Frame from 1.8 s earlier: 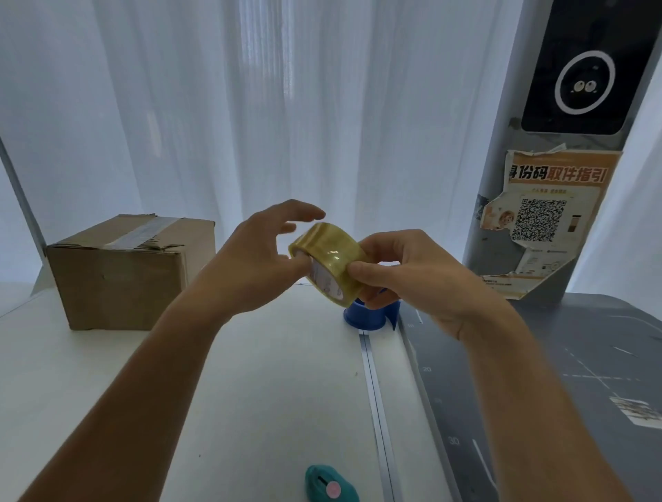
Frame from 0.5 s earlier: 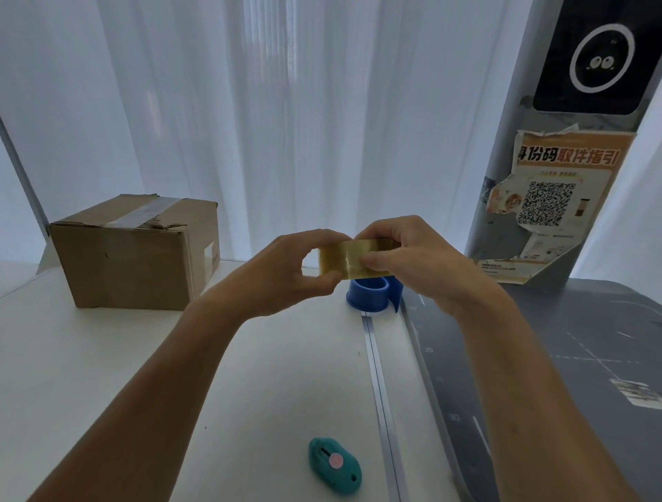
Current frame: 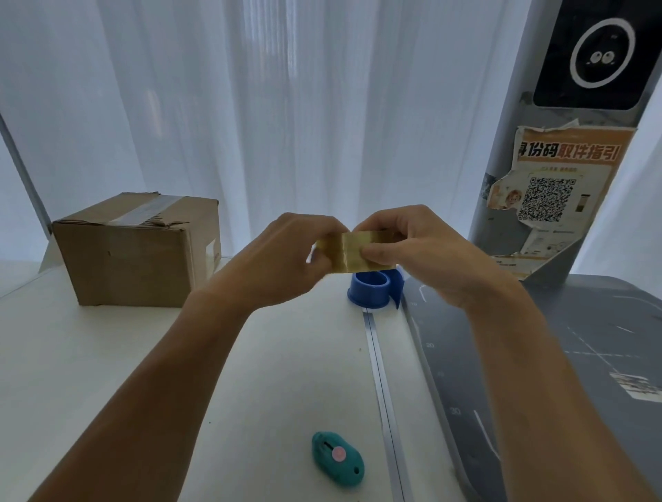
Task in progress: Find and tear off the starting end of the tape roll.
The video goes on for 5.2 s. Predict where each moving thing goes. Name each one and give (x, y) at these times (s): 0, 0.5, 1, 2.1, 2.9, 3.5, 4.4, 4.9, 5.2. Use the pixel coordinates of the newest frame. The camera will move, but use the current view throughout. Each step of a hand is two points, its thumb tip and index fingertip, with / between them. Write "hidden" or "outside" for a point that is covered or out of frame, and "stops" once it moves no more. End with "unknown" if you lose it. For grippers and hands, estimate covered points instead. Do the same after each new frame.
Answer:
yellowish clear tape roll: (355, 252) (351, 252) (355, 244) (351, 237) (356, 239) (360, 238) (360, 234) (362, 233) (363, 229)
left hand: (331, 258)/(348, 241) (338, 231)/(355, 237) (335, 224)/(360, 223) (321, 215)/(348, 212) (337, 217)/(354, 211) (337, 221)/(358, 210) (342, 221)/(362, 211) (340, 223)/(364, 207) (345, 217)/(364, 201)
right hand: (361, 250)/(349, 243) (347, 248)/(339, 239) (350, 241)/(340, 221) (344, 230)/(343, 212) (351, 233)/(343, 213) (364, 234)/(350, 216) (365, 233)/(350, 215) (366, 232)/(353, 212) (369, 229)/(356, 209)

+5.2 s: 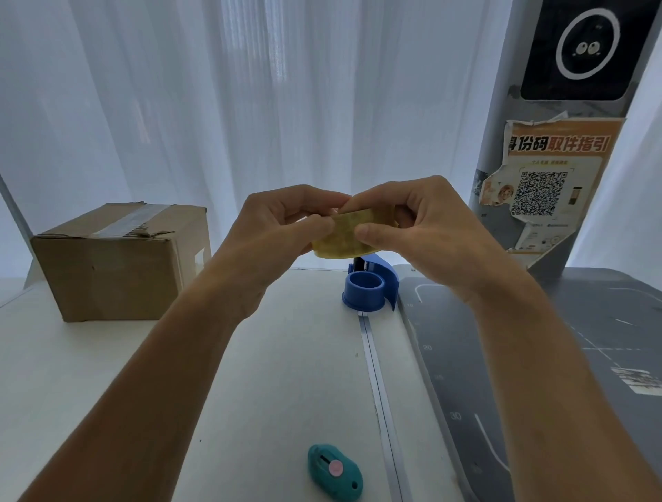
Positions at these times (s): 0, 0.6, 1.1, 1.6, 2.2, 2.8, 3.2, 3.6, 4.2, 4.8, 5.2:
yellowish clear tape roll: (352, 232) (347, 232) (347, 216) (353, 221) (346, 221) (342, 209) (346, 232) (351, 228) (350, 226) stops
left hand: (332, 221)/(351, 203) (324, 227)/(346, 200) (335, 198)/(320, 194) (324, 206)/(319, 203) (316, 216)/(313, 219) (320, 196)/(320, 183) (335, 216)/(341, 226) (325, 211)/(341, 235) (317, 219)/(344, 220) (328, 212)/(350, 209) (317, 204)/(342, 217)
right hand: (357, 231)/(343, 212) (346, 232)/(333, 208) (338, 227)/(343, 205) (334, 230)/(345, 212) (337, 227)/(345, 224) (334, 220)/(337, 198) (344, 230)/(338, 209) (352, 222)/(344, 205) (345, 220)/(332, 199) stops

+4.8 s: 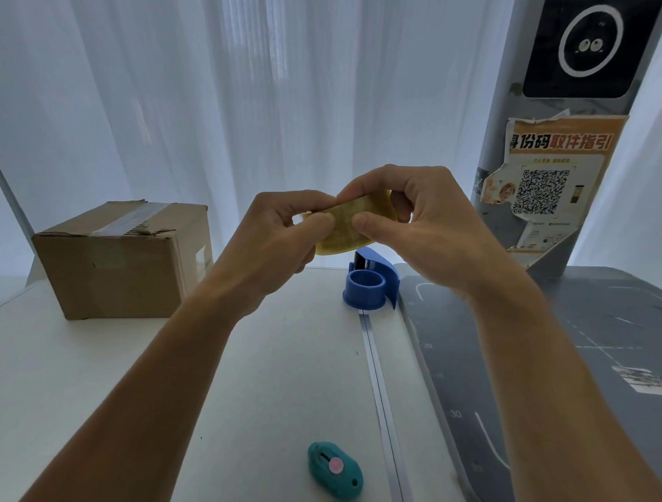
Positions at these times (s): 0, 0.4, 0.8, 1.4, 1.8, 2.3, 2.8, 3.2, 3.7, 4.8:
yellowish clear tape roll: (352, 223) (351, 220) (346, 216) (346, 213) (344, 213) (347, 194) (337, 242) (332, 247) (342, 253) (351, 231)
left hand: (328, 210)/(350, 207) (317, 202)/(343, 215) (310, 211)/(340, 203) (315, 214)/(347, 200) (321, 207)/(346, 200) (332, 200)/(338, 156) (325, 216)/(328, 201) (332, 225)/(347, 201) (321, 222)/(331, 234) (316, 224)/(342, 227)
right hand: (347, 215)/(338, 194) (344, 213)/(335, 193) (342, 213)/(334, 190) (350, 218)/(338, 191) (345, 220)/(334, 193) (347, 197)/(347, 162) (329, 250)/(341, 243) (339, 254)/(337, 244) (325, 246)/(330, 239) (338, 234)/(344, 227)

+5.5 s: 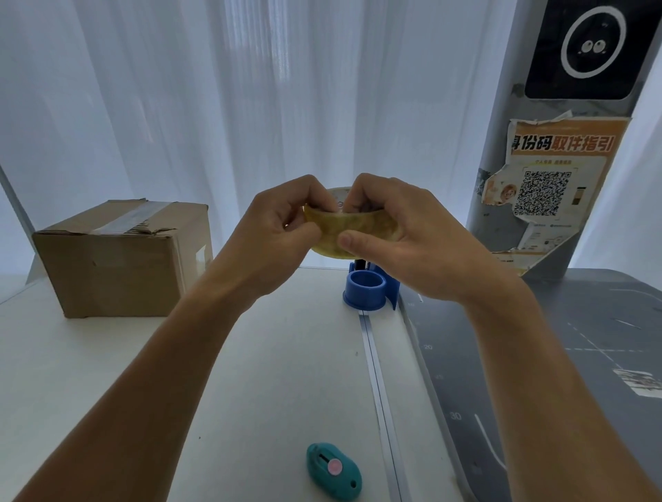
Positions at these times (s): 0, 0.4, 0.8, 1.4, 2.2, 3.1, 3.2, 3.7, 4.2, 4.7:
yellowish clear tape roll: (350, 224) (366, 199) (372, 199) (352, 209) (333, 228) (336, 243) (336, 243) (333, 244) (339, 243) (343, 245)
left hand: (312, 228)/(337, 223) (343, 195)/(325, 177) (343, 192)/(334, 185) (335, 177)/(307, 185) (316, 204)/(316, 229) (326, 212)/(357, 225) (325, 219)/(357, 223) (322, 221)/(349, 224) (323, 218)/(351, 226) (334, 218)/(353, 228)
right hand: (335, 233)/(345, 223) (335, 218)/(360, 215) (339, 215)/(365, 214) (339, 192)/(356, 199) (336, 205)/(355, 240) (353, 200)/(354, 198) (353, 199)/(355, 197) (350, 202)/(356, 199) (355, 199)/(360, 196) (358, 205)/(364, 202)

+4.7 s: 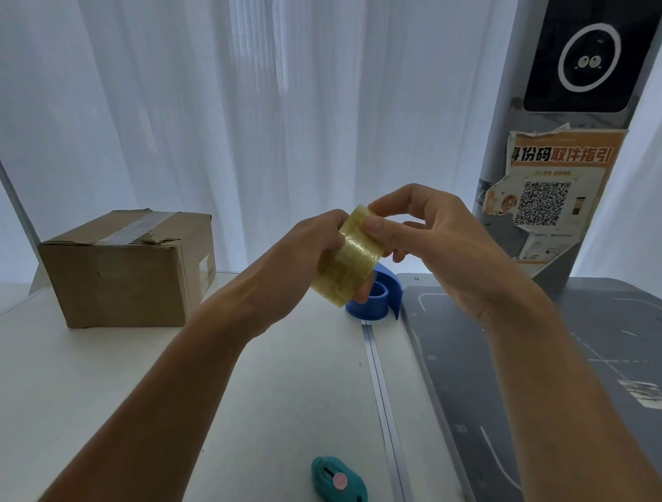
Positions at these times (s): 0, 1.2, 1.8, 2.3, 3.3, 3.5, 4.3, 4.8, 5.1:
yellowish clear tape roll: (348, 256) (362, 235) (362, 245) (361, 245) (358, 267) (363, 265) (377, 267) (370, 264) (382, 250)
left hand: (339, 230)/(357, 239) (350, 236)/(365, 221) (345, 239)/(369, 226) (344, 233)/(369, 229) (353, 280)/(356, 267) (360, 287)/(355, 274) (369, 284)/(370, 271) (346, 281)/(351, 272) (364, 235)/(353, 207)
right hand: (363, 217)/(367, 213) (381, 183)/(360, 171) (380, 189)/(358, 193) (379, 182)/(358, 185) (365, 251)/(366, 268) (367, 251)/(363, 260) (376, 247)/(371, 258) (366, 247)/(360, 254) (375, 228)/(376, 236)

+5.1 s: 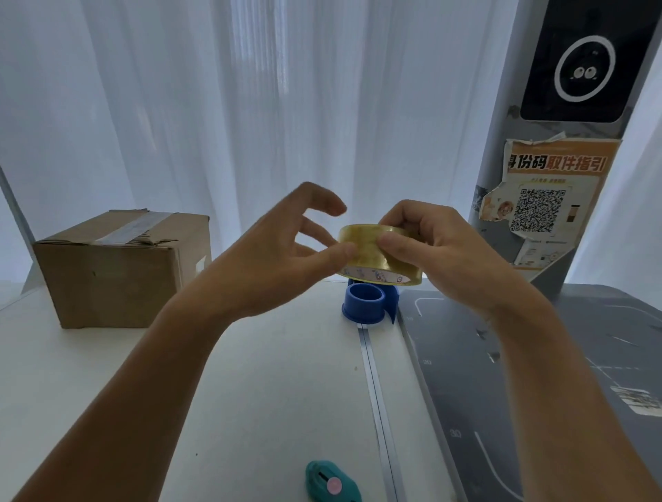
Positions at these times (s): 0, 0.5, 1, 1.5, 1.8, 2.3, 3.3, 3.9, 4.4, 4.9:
yellowish clear tape roll: (380, 255) (376, 253) (366, 265) (366, 279) (378, 242) (377, 242) (376, 252) (368, 254) (357, 267) (332, 266)
left hand: (362, 240)/(351, 211) (348, 250)/(347, 248) (366, 290)/(354, 276) (343, 293)/(354, 281) (349, 237)/(347, 209) (346, 242)/(344, 235) (337, 233)/(332, 233) (342, 242)/(338, 240) (325, 221)/(323, 223) (301, 208)/(303, 203)
right hand: (373, 232)/(374, 240) (362, 226)/(364, 234) (363, 247)/(355, 255) (357, 243)/(352, 257) (366, 215)/(366, 221) (361, 213)/(365, 219) (358, 220)/(363, 229) (349, 225)/(358, 234) (338, 248)/(351, 248) (302, 289)/(336, 250)

